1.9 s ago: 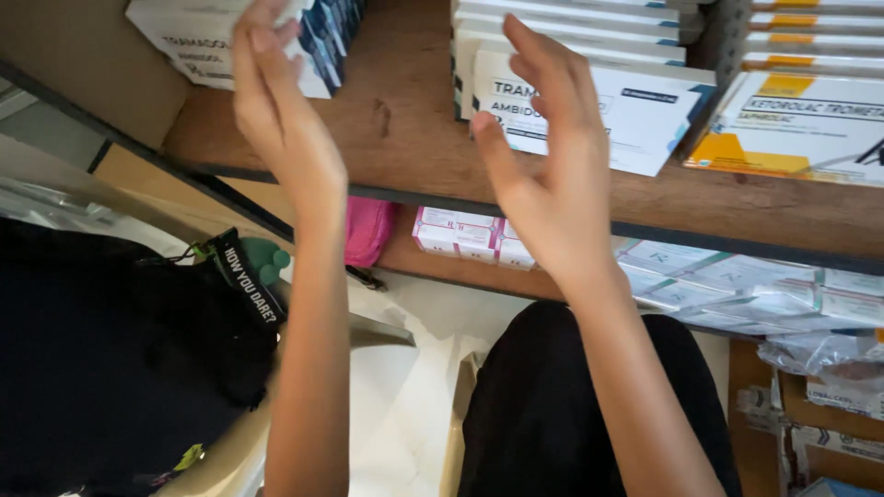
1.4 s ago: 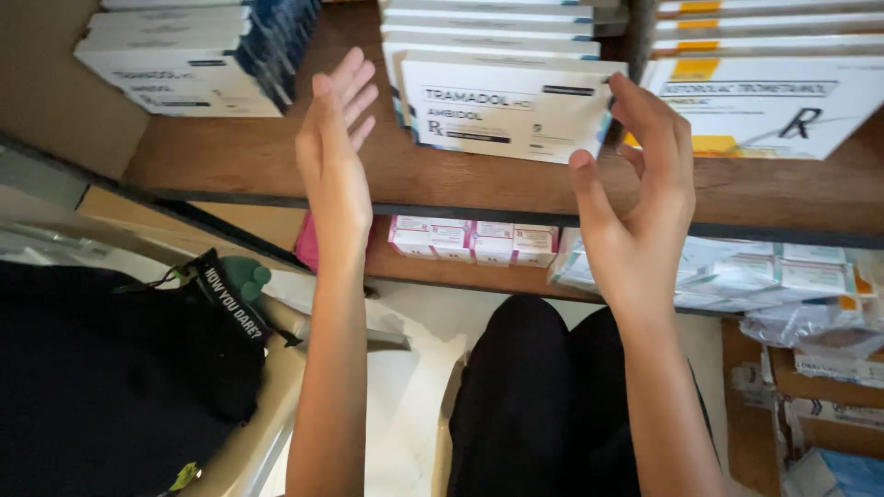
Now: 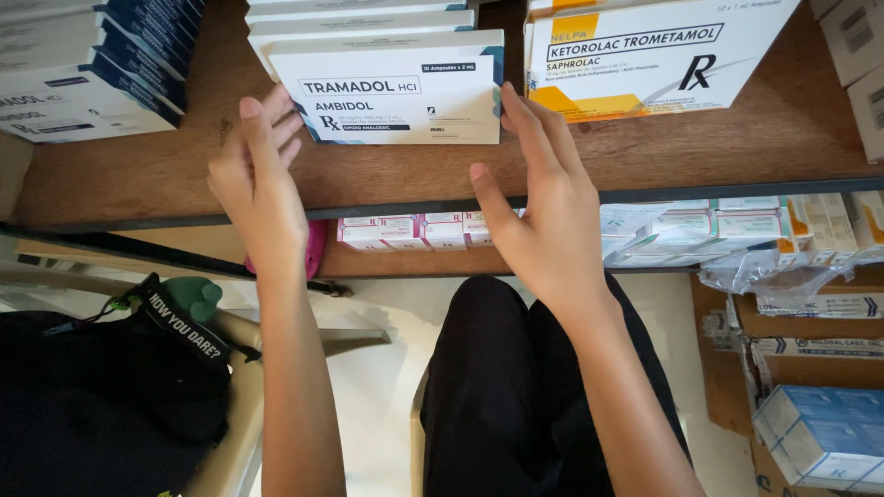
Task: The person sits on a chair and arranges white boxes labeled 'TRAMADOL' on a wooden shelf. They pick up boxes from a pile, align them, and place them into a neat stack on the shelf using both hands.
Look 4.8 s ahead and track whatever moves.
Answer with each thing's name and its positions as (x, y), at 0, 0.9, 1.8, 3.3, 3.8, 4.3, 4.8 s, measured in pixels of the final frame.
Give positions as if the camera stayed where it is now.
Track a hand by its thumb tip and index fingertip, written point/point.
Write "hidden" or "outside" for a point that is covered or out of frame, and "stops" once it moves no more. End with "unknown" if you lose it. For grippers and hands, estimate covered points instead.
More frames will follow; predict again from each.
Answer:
white Tramadol box: (391, 94) (370, 76) (242, 75) (50, 156) (25, 169) (20, 168) (19, 164)
left hand: (248, 106)/(281, 88) (204, 92)/(247, 69) (64, 104)/(121, 75) outside outside outside outside
right hand: (476, 167)/(509, 87) (466, 150)/(496, 70) (347, 147)/(359, 62) (151, 199)/(151, 128) (122, 215)/(119, 146) (116, 217)/(106, 148) (115, 216)/(112, 144)

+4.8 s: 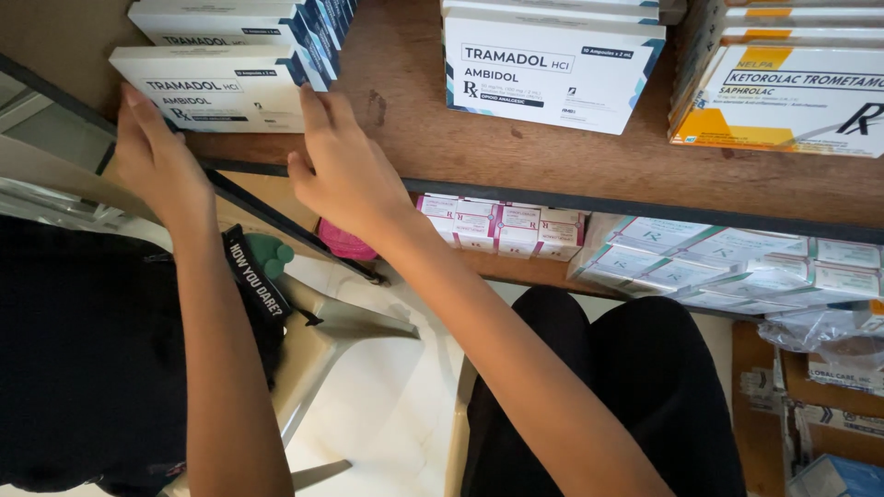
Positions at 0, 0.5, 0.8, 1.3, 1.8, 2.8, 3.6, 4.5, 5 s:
white Tramadol box: (215, 92) (223, 83) (225, 79) (222, 72) (226, 71) (213, 47) stops
white Tramadol box: (548, 76) (548, 76) (548, 76) (548, 76) (548, 76) (548, 76) (548, 76) (532, 80) (509, 85)
left hand: (133, 95)/(138, 76) (142, 90)/(155, 76) (148, 94)/(153, 72) (152, 88)/(165, 74) (156, 81)/(188, 97) (265, 83)/(297, 64) (465, 82)/(450, 53) (470, 74)/(471, 52) (437, 92)/(440, 61)
right hand: (296, 155)/(310, 86) (295, 155)/(313, 75) (300, 155)/(318, 70) (300, 154)/(316, 64) (308, 151)/(327, 63) (492, 159)/(531, 81) (637, 152)/(710, 87) (644, 145)/(701, 85) (629, 152)/(677, 93)

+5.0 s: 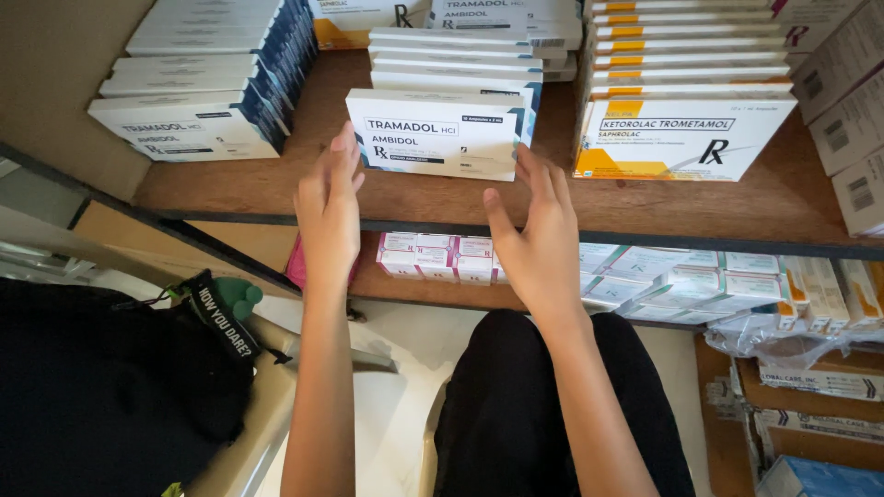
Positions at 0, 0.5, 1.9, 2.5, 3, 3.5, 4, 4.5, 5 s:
white Tramadol box: (435, 137) (376, 147) (208, 161) (187, 152) (177, 146) (174, 143) stops
left hand: (341, 151)/(348, 126) (271, 168)/(286, 146) (84, 195)/(114, 172) (77, 179)/(87, 159) (69, 167)/(83, 147) (86, 157)/(87, 140) (85, 159)/(108, 140) (91, 160)/(96, 143) (64, 162)/(91, 144)
right hand: (490, 192)/(522, 147) (428, 202)/(452, 154) (244, 209)/(261, 159) (223, 198)/(237, 151) (213, 189)/(227, 144) (208, 194)/(225, 140) (205, 200)/(219, 138) stops

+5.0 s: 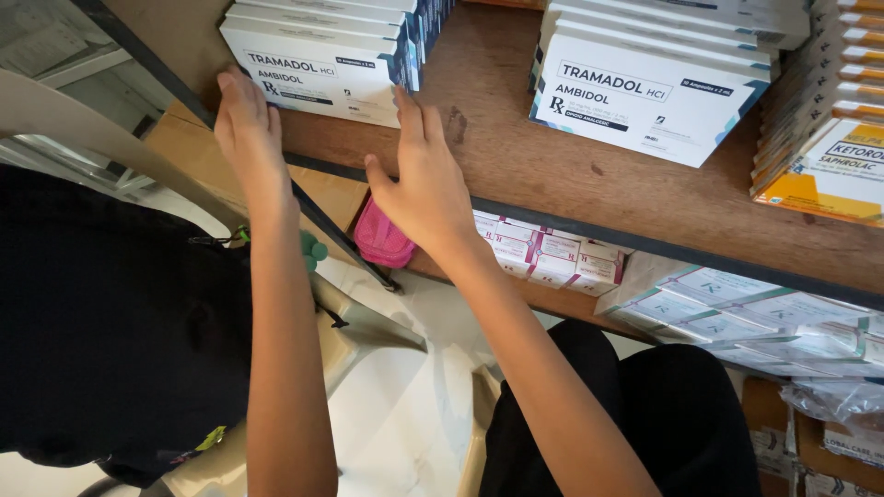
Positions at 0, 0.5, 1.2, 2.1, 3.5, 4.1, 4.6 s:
white Tramadol box: (644, 99) (644, 99) (644, 99) (651, 97) (630, 99) (582, 91) (511, 95)
left hand: (221, 83)/(237, 66) (222, 125)/(245, 95) (460, 110)/(478, 77) (593, 93)/(577, 69) (584, 99)/(571, 69) (513, 98)/(504, 68) (418, 102)/(423, 65)
right hand: (372, 158)/(403, 83) (460, 152)/(496, 74) (710, 202)/(771, 136) (797, 184)/(867, 122) (793, 185)/(842, 128) (744, 183)/(780, 125) (638, 188)/(671, 128)

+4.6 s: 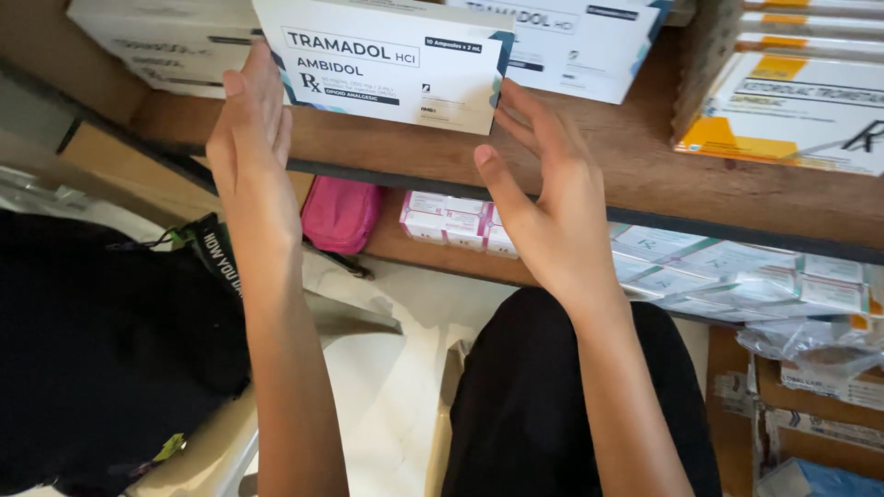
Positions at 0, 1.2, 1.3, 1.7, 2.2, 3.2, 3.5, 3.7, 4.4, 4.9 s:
white Tramadol box: (383, 66) (193, 83) (189, 83) (173, 80) (175, 76) (184, 76) (183, 75) (174, 77) (216, 87) (216, 87)
left hand: (223, 84)/(257, 41) (78, 106)/(90, 70) (78, 107)/(91, 71) (69, 89)/(88, 57) (64, 73)/(99, 52) (59, 76)/(117, 113) (52, 75)/(121, 104) (47, 85)/(88, 51) (145, 93)/(176, 62) (296, 70)/(326, 52)
right hand: (480, 152)/(507, 86) (273, 145)/(288, 84) (265, 142)/(276, 79) (249, 138)/(257, 77) (237, 139)/(252, 74) (237, 139)/(254, 70) (236, 138)/(250, 67) (237, 140)/(252, 68) (357, 124)/(376, 55) (491, 134)/(516, 76)

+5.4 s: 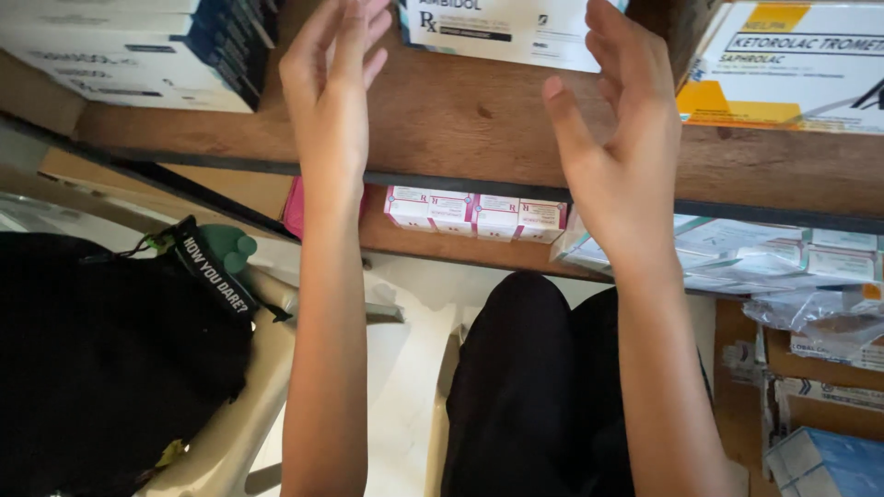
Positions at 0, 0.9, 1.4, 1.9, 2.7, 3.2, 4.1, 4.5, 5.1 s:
white Tramadol box: (504, 23) (495, 21) (495, 21) (486, 18) (444, 34) (397, 44) (260, 78) (207, 89) (154, 101)
left hand: (352, 15)/outside (383, 14)/outside (381, 20)/outside (372, 16)/outside (313, 47)/(337, 26) (258, 64)/(286, 43) (80, 119)/(113, 94) (28, 144)/(61, 117) outside/(23, 130)
right hand: (556, 86)/(592, 20) (601, 82)/(638, 12) (605, 84)/(635, 17) (600, 84)/(642, 18) (585, 99)/(612, 56) (540, 109)/(560, 65) (376, 148)/(391, 92) (314, 161)/(326, 100) (248, 160)/(256, 108)

